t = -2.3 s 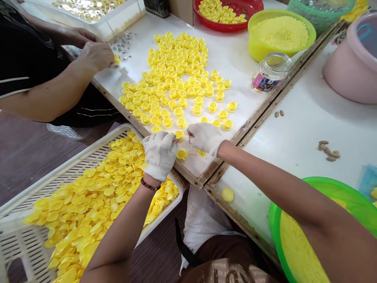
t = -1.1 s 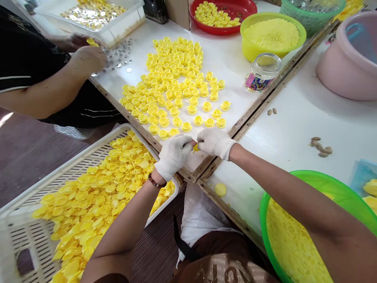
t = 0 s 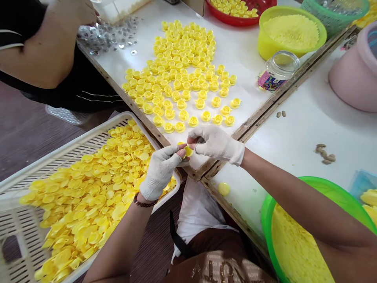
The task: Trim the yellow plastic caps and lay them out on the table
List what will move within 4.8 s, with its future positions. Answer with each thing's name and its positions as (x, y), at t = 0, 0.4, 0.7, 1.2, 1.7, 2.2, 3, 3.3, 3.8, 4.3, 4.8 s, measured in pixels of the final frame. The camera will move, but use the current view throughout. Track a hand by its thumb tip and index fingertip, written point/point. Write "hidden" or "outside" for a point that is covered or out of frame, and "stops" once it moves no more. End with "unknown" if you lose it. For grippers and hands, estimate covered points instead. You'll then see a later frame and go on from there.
yellow plastic cap: (186, 149) (178, 148) (178, 149) (182, 151) (178, 149) (184, 149) (198, 140) (216, 160) (266, 212) hidden hidden
flat yellow plastic disc: (224, 189) (224, 189) (224, 189) (224, 189) (224, 189) (224, 189) (224, 189) (224, 189) (243, 194) (269, 201) (310, 211)
left hand: (189, 150)/(189, 147) (177, 148)/(176, 144) (176, 150)/(176, 146) (181, 150)/(182, 147) (174, 151)/(175, 146) (187, 151)/(186, 147) (200, 139)/(197, 137) (220, 159)/(214, 154) (275, 216)/(259, 198) (232, 191)/(234, 187) (324, 212)/(299, 200)
right hand: (192, 147)/(189, 147) (196, 144)/(193, 144) (195, 141)/(191, 143) (186, 147)/(181, 150) (191, 144)/(188, 145) (199, 145)/(197, 147) (214, 132)/(206, 135) (305, 204)/(291, 200) (275, 219)/(259, 216) (314, 233)/(303, 216) (347, 238)/(340, 224)

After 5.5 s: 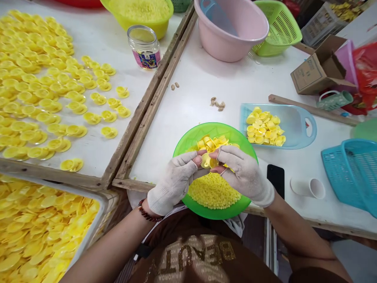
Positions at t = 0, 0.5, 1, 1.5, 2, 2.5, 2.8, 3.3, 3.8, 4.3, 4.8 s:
yellow plastic cap: (207, 160) (206, 159) (210, 162) (210, 163) (92, 148) hidden hidden hidden hidden hidden hidden
flat yellow plastic disc: (204, 160) (205, 160) (209, 162) (210, 163) (92, 148) hidden hidden hidden hidden hidden hidden
left hand: (206, 158)/(208, 153) (209, 162)/(207, 153) (215, 165)/(208, 159) (221, 167)/(215, 164) (84, 145)/(88, 148) (106, 142)/(110, 127) (97, 131)/(100, 118) (192, 149)/(194, 149) (197, 167)/(199, 166) (200, 166)/(200, 163) (213, 174)/(213, 166)
right hand: (215, 165)/(209, 157) (208, 166)/(206, 156) (212, 165)/(206, 163) (213, 166)/(209, 166) (210, 169)/(206, 158) (208, 168)/(206, 159) (208, 166)/(204, 158) (244, 156)/(238, 153) (205, 190)/(206, 192) (236, 148)/(231, 162) (254, 141)/(240, 154)

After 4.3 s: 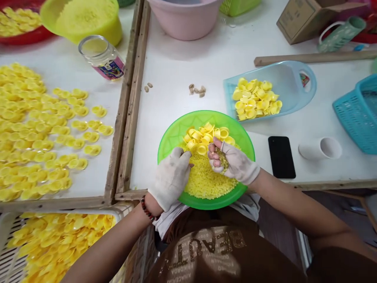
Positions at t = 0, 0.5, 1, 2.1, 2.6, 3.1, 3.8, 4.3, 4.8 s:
yellow plastic cap: hidden (208, 160) (213, 163) (199, 158) (186, 169) (70, 188) (81, 184) hidden hidden
yellow plastic cap: hidden hidden hidden hidden hidden hidden (187, 157) (203, 163) (210, 168)
left hand: (188, 162)/(189, 158) (202, 166)/(199, 159) (209, 169)/(206, 160) (199, 162)/(195, 156) (187, 167)/(183, 159) (85, 181)/(80, 186) (189, 160)/(186, 150) (198, 161)/(197, 171) (206, 164)/(206, 173)
right hand: (214, 134)/(215, 150) (226, 122)/(218, 140) (232, 119)/(222, 138) (212, 150)/(211, 157) (212, 166)/(201, 157) (212, 161)/(207, 152) (205, 179)/(204, 175) (214, 139)/(215, 158) (232, 129)/(224, 148)

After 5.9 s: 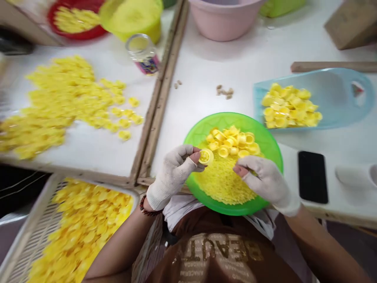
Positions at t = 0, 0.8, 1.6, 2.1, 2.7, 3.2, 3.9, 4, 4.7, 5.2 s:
yellow plastic cap: (205, 156) (119, 152) stops
yellow plastic cap: hidden (233, 154) (222, 167) (232, 174) (226, 161) (225, 163) (121, 162) stops
yellow plastic cap: hidden hidden hidden hidden hidden hidden hidden hidden (213, 163) (230, 175)
left hand: (200, 153)/(198, 155) (162, 148)/(159, 139) (221, 164)/(219, 172) (233, 170)/(229, 177) (226, 160)/(224, 159) (222, 162)/(220, 162) (119, 164)/(114, 169) (121, 157)/(114, 159) (210, 164)/(212, 161) (231, 173)/(232, 177)
right hand: (235, 167)/(236, 172) (236, 158)/(234, 162) (243, 147)/(243, 164) (273, 137)/(252, 154) (251, 146)/(246, 158) (235, 166)/(228, 164) (223, 151)/(220, 148) (217, 150)/(216, 142) (222, 180)/(225, 185) (253, 139)/(241, 158)

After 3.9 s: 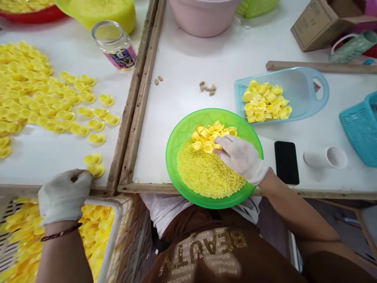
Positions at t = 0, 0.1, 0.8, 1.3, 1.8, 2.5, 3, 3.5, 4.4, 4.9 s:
yellow plastic cap: hidden hidden (201, 162) (219, 171) (217, 165) (204, 164) (127, 166) (67, 168) stops
yellow plastic cap: hidden hidden hidden hidden hidden hidden hidden (221, 151) (197, 157) (213, 167)
left hand: (93, 173)/(87, 180) (95, 165)/(87, 168) (198, 163)/(200, 159) (220, 169)/(221, 174) (221, 168)/(216, 161) (200, 164)/(197, 166) unknown
right hand: (211, 148)/(208, 145) (205, 147)/(203, 139) (211, 177)/(214, 181) (238, 133)/(229, 153) (245, 132)/(231, 152) (217, 163)/(211, 163) (222, 154)/(222, 154) (221, 154)/(216, 150) (209, 165)/(219, 173) (245, 128)/(229, 147)

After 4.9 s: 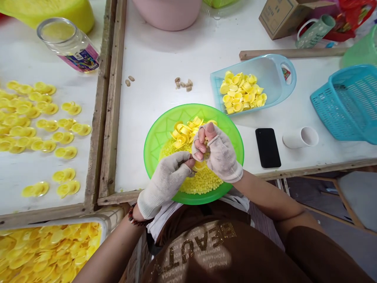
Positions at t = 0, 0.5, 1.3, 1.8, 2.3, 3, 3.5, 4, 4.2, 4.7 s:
yellow plastic cap: (199, 164) (194, 159) (107, 166) (31, 171) stops
yellow plastic cap: hidden hidden hidden hidden hidden (200, 154) (183, 147) (108, 165) (71, 174) outside
left hand: (197, 161)/(196, 167) (189, 155)/(188, 155) unknown
right hand: (212, 121)/(203, 143) (199, 149)/(206, 155) (187, 151)/(186, 145) (184, 149)/(183, 146) (194, 174)/(194, 176) (215, 112)/(206, 132) (199, 160)/(204, 163) (187, 136)/(189, 130) (191, 134)/(192, 136) (190, 150)/(189, 155)

